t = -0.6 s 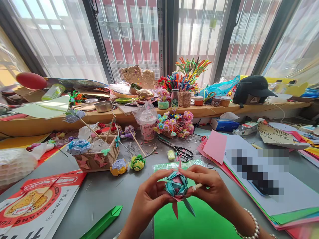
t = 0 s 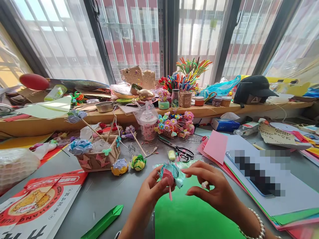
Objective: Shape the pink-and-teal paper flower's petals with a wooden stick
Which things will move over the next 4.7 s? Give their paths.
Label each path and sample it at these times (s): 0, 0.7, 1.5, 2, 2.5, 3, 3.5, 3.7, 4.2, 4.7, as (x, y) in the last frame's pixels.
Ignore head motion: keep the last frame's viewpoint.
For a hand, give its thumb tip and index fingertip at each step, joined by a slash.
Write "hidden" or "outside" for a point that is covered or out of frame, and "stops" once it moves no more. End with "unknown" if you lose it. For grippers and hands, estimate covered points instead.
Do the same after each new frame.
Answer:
pink-and-teal paper flower: (171, 176) (172, 176) (180, 188) (179, 195) (180, 198) (186, 216) (186, 218) (184, 212) (181, 206) (182, 209)
wooden stick: (205, 185) (204, 181) (197, 185) (193, 188) (194, 191) (196, 195) (196, 192) (195, 192) (196, 199) (194, 192)
left hand: (171, 177)/(169, 167) (178, 184)/(168, 167) (176, 188)/(179, 174) (182, 192)/(181, 186) (183, 194)/(181, 191) (187, 206)/(182, 207) (188, 207)/(181, 209) (184, 205)/(181, 208) (180, 201)/(183, 205) (182, 199)/(179, 201)
right hand: (187, 189)/(180, 173) (188, 178)/(185, 178) (187, 178)/(185, 173) (183, 184)/(182, 181) (182, 190)/(184, 188) (180, 203)/(188, 201) (185, 201)/(187, 201) (186, 202)/(186, 200) (185, 201)/(187, 203) (183, 196)/(186, 197)

